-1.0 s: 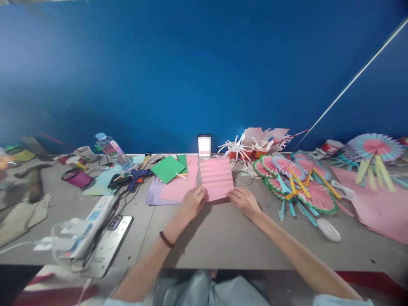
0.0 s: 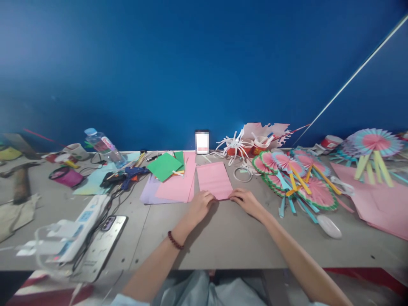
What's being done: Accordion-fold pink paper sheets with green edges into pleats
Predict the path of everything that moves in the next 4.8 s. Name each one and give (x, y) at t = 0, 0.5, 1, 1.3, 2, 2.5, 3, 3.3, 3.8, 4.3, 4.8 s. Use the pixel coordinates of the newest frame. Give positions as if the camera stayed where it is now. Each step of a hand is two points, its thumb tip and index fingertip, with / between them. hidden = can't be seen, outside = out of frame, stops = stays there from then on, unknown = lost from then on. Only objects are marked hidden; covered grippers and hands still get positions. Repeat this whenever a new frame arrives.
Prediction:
left hand: (215, 200)/(216, 202) (214, 197)/(216, 199) (215, 197)/(216, 199) (214, 197)/(215, 198) (225, 206)/(232, 200) (230, 208)/(233, 197) (231, 207)/(234, 196) (229, 208)/(232, 197) (229, 207)/(232, 196) (226, 210)/(230, 199) (223, 214)/(227, 202)
right hand: (231, 197)/(228, 200) (233, 193)/(231, 196) (233, 193)/(233, 193) (232, 193)/(233, 194) (234, 193)/(233, 195) (240, 193)/(232, 192) (245, 197)/(233, 193) (245, 205)/(233, 196) (243, 207)/(232, 197) stops

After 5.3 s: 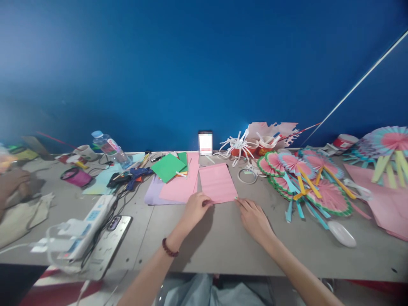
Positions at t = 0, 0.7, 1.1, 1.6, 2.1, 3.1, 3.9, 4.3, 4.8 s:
left hand: (211, 203)/(212, 204) (207, 205)/(209, 206) (203, 204)/(208, 200) (204, 204)/(207, 203) (202, 203)/(206, 199) (227, 217)/(228, 204) (220, 221)/(219, 204) stops
right hand: (245, 212)/(234, 202) (245, 213)/(234, 202) (245, 213)/(234, 202) (245, 214)/(235, 202) (243, 212)/(234, 202) (236, 212)/(229, 203) stops

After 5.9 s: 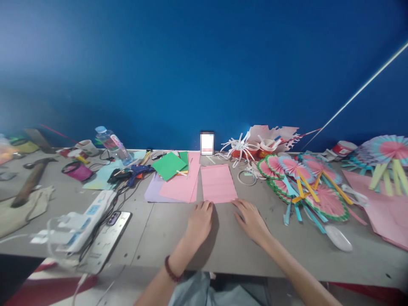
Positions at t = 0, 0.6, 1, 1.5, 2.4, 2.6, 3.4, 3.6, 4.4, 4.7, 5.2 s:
pink paper sheet with green edges: (218, 184) (220, 184) (224, 192) (229, 206) (228, 227) (225, 226) (223, 211) (225, 211) (222, 211) (220, 213) (218, 197)
left hand: (208, 213)/(215, 204) (205, 201)/(209, 201) (201, 199)/(204, 194) (210, 197)/(206, 181) (218, 196)/(214, 202) (218, 195)/(215, 200) (206, 185)/(206, 184) (206, 186)/(206, 188) (205, 184)/(205, 186) (205, 186)/(204, 187) (210, 177)/(211, 179)
right hand: (238, 212)/(231, 202) (233, 202)/(232, 203) (226, 216)/(222, 217) (219, 199)/(216, 200) (223, 187)/(224, 190) (225, 188)/(227, 191) unknown

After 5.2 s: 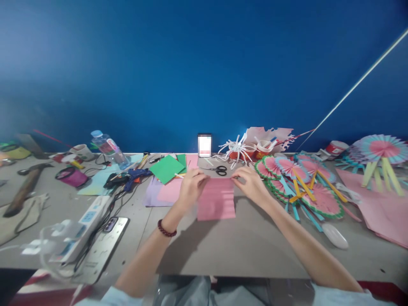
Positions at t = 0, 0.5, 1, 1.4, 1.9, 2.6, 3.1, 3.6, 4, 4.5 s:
pink paper sheet with green edges: (217, 199) (213, 185) (213, 184) (212, 184) (213, 184) stops
left hand: (208, 179)/(209, 182) (212, 204)/(212, 205) (221, 200)/(222, 203) (219, 198)/(219, 200) (218, 197)/(219, 199) (220, 198)/(218, 198) (219, 198)/(218, 198) (220, 199)/(223, 199) (224, 205)/(225, 204) (226, 209)/(227, 204)
right hand: (234, 178)/(231, 181) (231, 199)/(229, 202) (231, 199)/(227, 203) (231, 196)/(229, 198) stops

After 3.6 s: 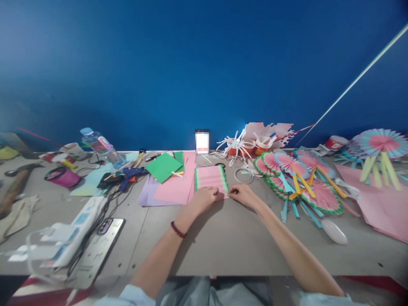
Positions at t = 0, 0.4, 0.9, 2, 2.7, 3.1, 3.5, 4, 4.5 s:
left hand: (219, 198)/(222, 198) (223, 205)/(224, 203) (225, 208)/(226, 203) (225, 209)/(226, 204) (219, 201)/(223, 200) (216, 196)/(218, 197) (215, 197)/(215, 198) (213, 197)/(214, 198) (211, 196)/(211, 199)
right hand: (230, 195)/(228, 197) (231, 196)/(229, 197) (231, 196)/(230, 198) (239, 208)/(228, 201) (239, 208)/(229, 201) (239, 207)/(231, 201) (239, 208)/(228, 200) (235, 208)/(227, 201) (229, 211)/(223, 201)

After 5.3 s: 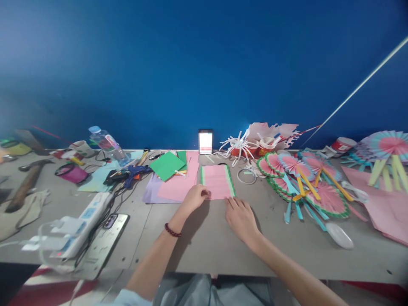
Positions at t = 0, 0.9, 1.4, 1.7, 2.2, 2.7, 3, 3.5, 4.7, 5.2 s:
left hand: (208, 197)/(209, 198) (205, 197)/(207, 198) (205, 195)/(208, 198) (205, 200)/(208, 202) (209, 213)/(210, 207) (214, 212)/(213, 200) (212, 212)/(212, 199) (206, 209)/(210, 202) (208, 193)/(211, 196) (205, 190)/(205, 188)
right hand: (230, 210)/(224, 199) (225, 211)/(221, 200) (226, 211)/(222, 199) (226, 211)/(222, 200) (226, 212)/(222, 200) (226, 212)/(221, 200) (230, 209)/(225, 200) (235, 207)/(227, 198) (233, 201)/(228, 200) (233, 199)/(229, 201)

